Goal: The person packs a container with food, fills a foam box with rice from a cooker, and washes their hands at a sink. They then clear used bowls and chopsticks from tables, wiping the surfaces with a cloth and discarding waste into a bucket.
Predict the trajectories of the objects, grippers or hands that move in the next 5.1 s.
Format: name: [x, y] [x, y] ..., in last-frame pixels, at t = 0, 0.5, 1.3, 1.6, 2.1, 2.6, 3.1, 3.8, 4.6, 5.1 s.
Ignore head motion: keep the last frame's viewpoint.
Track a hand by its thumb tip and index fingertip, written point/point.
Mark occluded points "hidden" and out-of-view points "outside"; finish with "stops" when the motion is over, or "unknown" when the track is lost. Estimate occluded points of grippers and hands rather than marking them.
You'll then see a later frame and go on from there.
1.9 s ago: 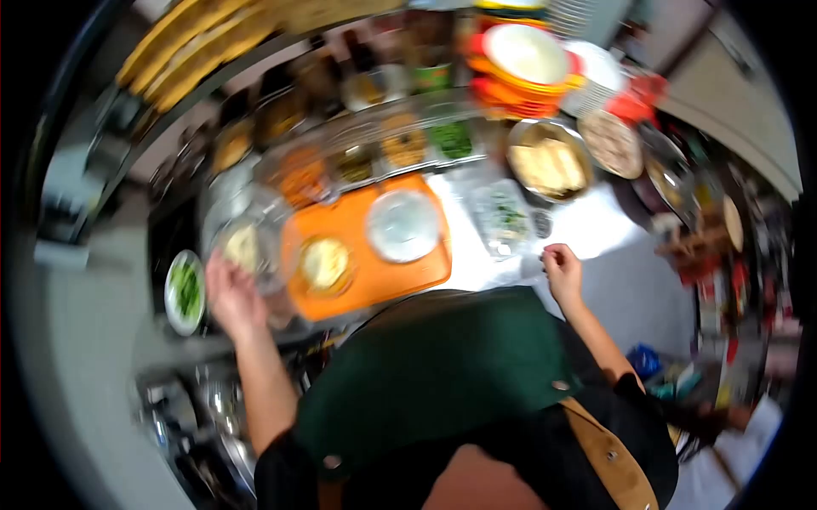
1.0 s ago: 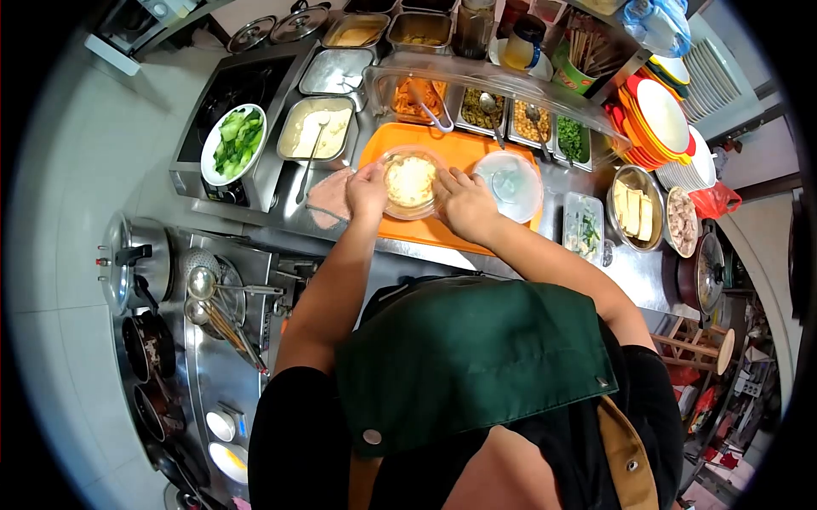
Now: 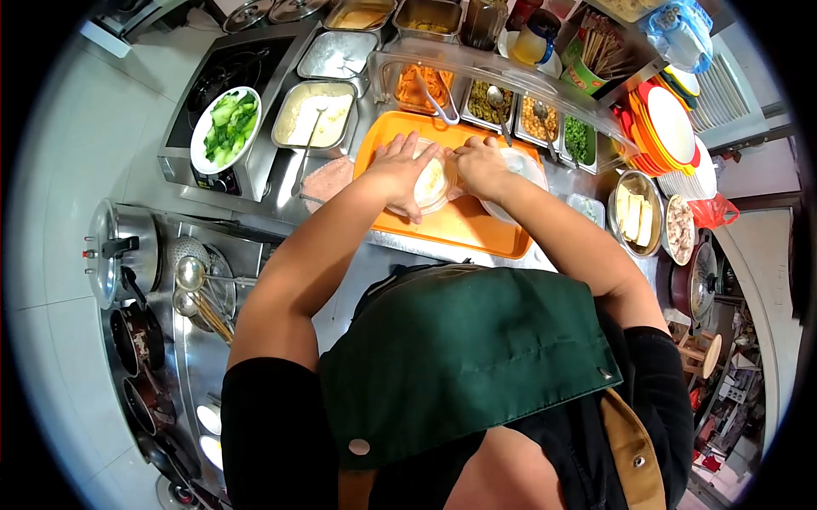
round plastic tub of food: [424, 180] [428, 178] [413, 178] [414, 174] [408, 184] [409, 186] [410, 184] [405, 176] [423, 177] [416, 192]
left hand: [412, 220]/[437, 146] [423, 219]/[434, 147] [376, 191]/[377, 185] [374, 179]/[374, 174] [372, 194]/[373, 190] [383, 212]/[381, 207] [398, 218]/[392, 212] [402, 209]/[394, 209] [438, 207]/[448, 159] [451, 204]/[450, 164]
right hand: [454, 199]/[451, 155] [451, 204]/[455, 163] [454, 161]/[447, 151] [453, 163]/[441, 142] [434, 211]/[437, 213] [444, 203]/[440, 210] [450, 195]/[445, 203] [436, 198]/[434, 206] [461, 235]/[454, 241] [530, 298]/[526, 298]

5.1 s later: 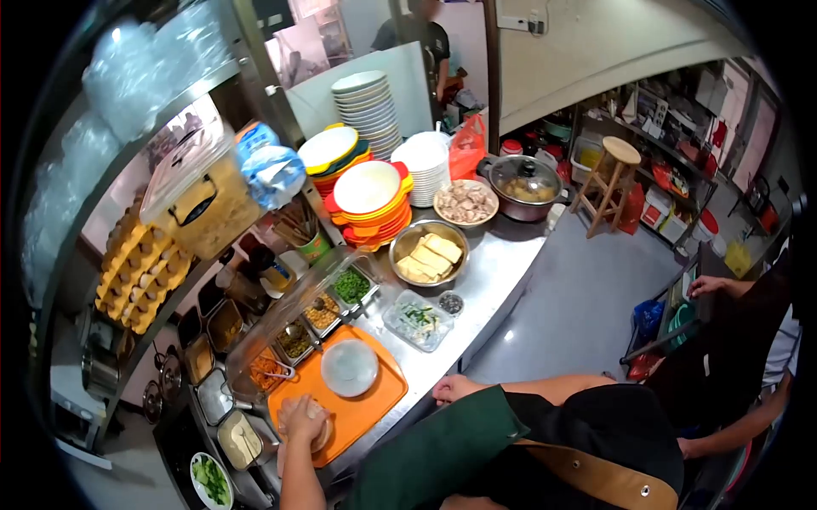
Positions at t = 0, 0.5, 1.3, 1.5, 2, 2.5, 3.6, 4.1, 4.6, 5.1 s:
left hand: [330, 415]/[309, 398] [288, 443]/[287, 441] [324, 384]/[316, 380] [481, 336]/[485, 337] [708, 207]/[732, 198] [680, 215]/[686, 217] unknown
right hand: [434, 394]/[435, 395] [665, 308]/[665, 309] [670, 324]/[670, 325] [647, 351]/[648, 352] [623, 376]/[623, 380] [638, 362]/[636, 368] [712, 170]/[713, 170] [718, 94]/[717, 92] [713, 79]/[714, 74] [683, 140]/[683, 141]

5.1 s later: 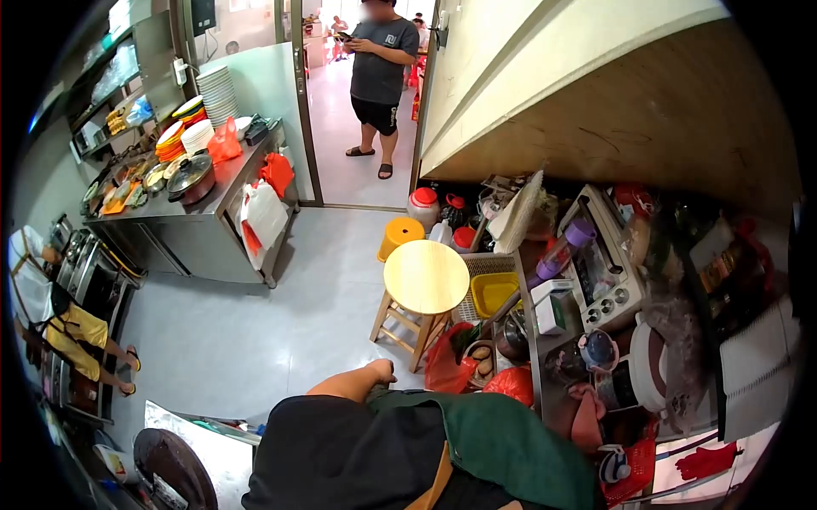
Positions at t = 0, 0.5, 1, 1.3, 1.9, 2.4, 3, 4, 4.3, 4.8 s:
white foam clamshell box: hidden hidden hidden hidden [538, 315] [313, 183] [331, 113] [392, 66] [382, 57] [386, 54]
left hand: [395, 383]/[388, 376] [369, 400]/[363, 394] [388, 381]/[379, 377] [380, 375]/[373, 372] [416, 337]/[411, 335] [285, 211]/[282, 192] [318, 117]/[320, 124] [386, 67]/[388, 72] [378, 59]/[380, 64] [381, 52]/[383, 56]

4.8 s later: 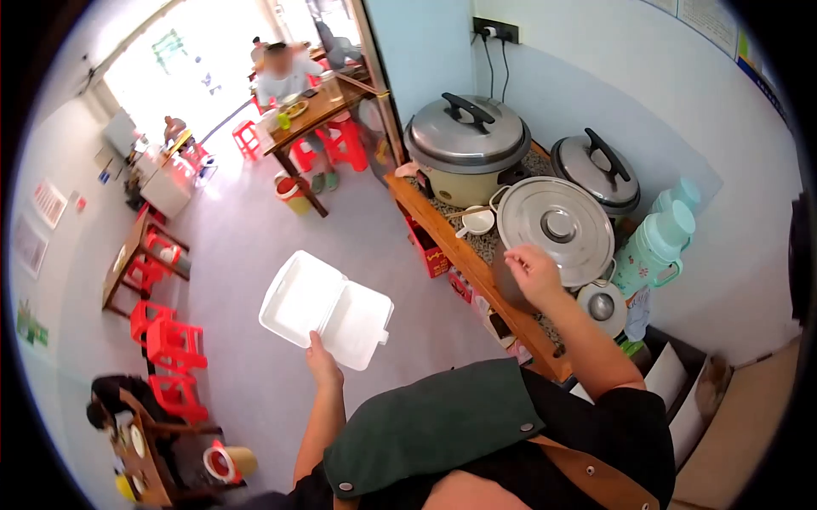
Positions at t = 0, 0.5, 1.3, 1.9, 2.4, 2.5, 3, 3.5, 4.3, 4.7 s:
white foam clamshell box: [325, 310] [341, 155] [368, 115] [490, 100] [538, 118] [523, 108] [435, 94] [455, 99] [430, 106] [445, 115]
white foam clamshell box: hidden hidden hidden hidden [575, 179] [566, 171] [553, 150] stops
steel rice cooker lid with black handle: [467, 129] [455, 120] [500, 107] stops
white plastic rice paddle: [471, 227] [471, 227] [471, 227] [471, 227] [471, 227] [476, 227] [481, 181] [478, 162] hidden hidden
left hand: [311, 330]/[324, 329] [327, 166]/[334, 176] [348, 118]/[351, 127] [469, 94]/[472, 107] [526, 112]/[533, 126] [509, 99]/[517, 112] [420, 97]/[429, 107] [443, 106]/[443, 110] [422, 107]/[436, 113] [436, 116]/[446, 128]
right hand: [512, 262]/[512, 257] [474, 114]/[477, 99] [519, 103]/[524, 105] [547, 88]/[554, 91] [482, 194]/[484, 194] [475, 224]/[483, 228] [464, 180]/[468, 181] [476, 154]/[477, 155] [488, 147]/[489, 152] [460, 137]/[464, 128]

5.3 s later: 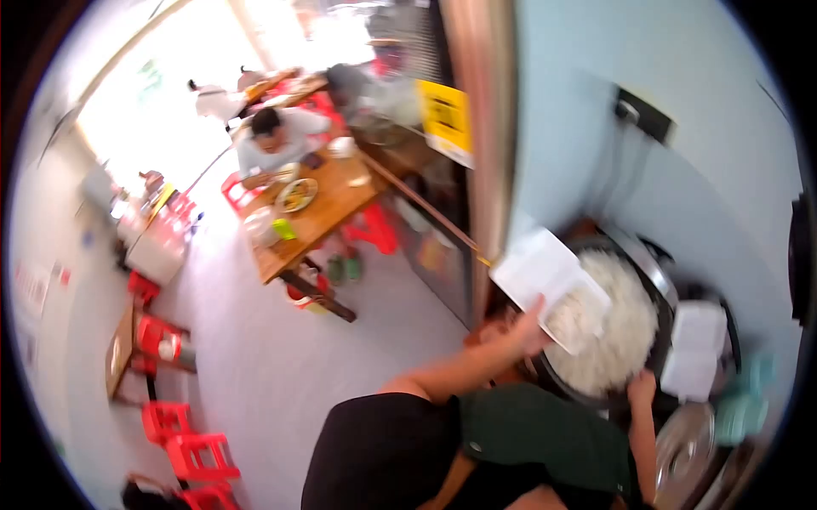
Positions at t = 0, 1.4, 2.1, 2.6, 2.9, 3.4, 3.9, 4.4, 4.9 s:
white foam clamshell box: [553, 289] [593, 297] [583, 286] [628, 307] [630, 303] [621, 304] [610, 296] [620, 293] [625, 295]
white plastic rice paddle: hidden hidden hidden [624, 317] [622, 320] [650, 341] [632, 345] [606, 314] [627, 302]
left hand: [540, 292]/[561, 298] [549, 298]/[570, 304] [544, 296]/[565, 299] [576, 295]/[598, 304] [577, 290]/[605, 301] [562, 289]/[590, 296] [554, 287]/[581, 293] [572, 288]/[594, 293] [574, 285]/[600, 292]
right hand: [635, 374]/[634, 369] [594, 390]/[593, 401] [627, 364]/[624, 357] [630, 358]/[634, 332] [626, 368]/[630, 340] [645, 358]/[650, 351] [632, 359]/[634, 350] [620, 359]/[617, 331] [634, 348]/[634, 320]

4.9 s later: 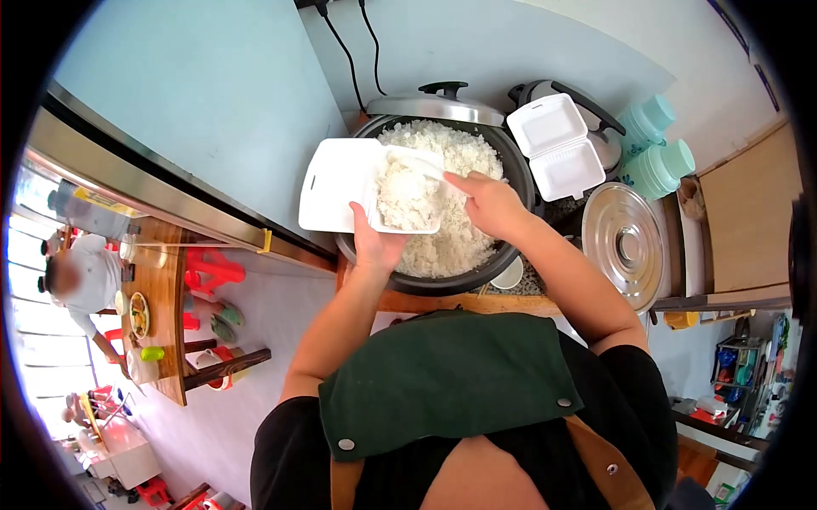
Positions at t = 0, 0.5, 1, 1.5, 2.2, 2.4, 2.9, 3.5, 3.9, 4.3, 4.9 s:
white foam clamshell box: [373, 186] [372, 189] [388, 180] [440, 193] [462, 202] [388, 239] [349, 291] [379, 286] stops
white foam clamshell box: [555, 147] [555, 147] [555, 147] [555, 147] [555, 147] [555, 147] [551, 148] [403, 196] [349, 224] [353, 219] [363, 203]
white plastic rice paddle: [425, 167] [440, 144] [462, 161] [454, 152] [474, 136] [535, 186] [569, 184] [481, 230] [516, 207] [494, 229] hidden
left hand: [352, 199]/[390, 179] [345, 200]/[381, 175] [348, 198]/[392, 173] [415, 192]/[400, 175] [414, 194]/[420, 193] [349, 246]/[373, 238] [351, 298]/[349, 296] [424, 282]/[408, 251] [342, 255]/[335, 244] [353, 248]/[346, 244] [359, 215]/[379, 211]
right hand: [471, 204]/[447, 178] [472, 191]/[455, 160] [465, 183]/[454, 177] [460, 181]/[436, 190] [472, 189]/[448, 191] [518, 193]/[518, 196] [559, 192]/[555, 189] [477, 243]/[468, 231] [535, 223]/[531, 216] [501, 232]/[502, 238] [472, 219]/[465, 208]

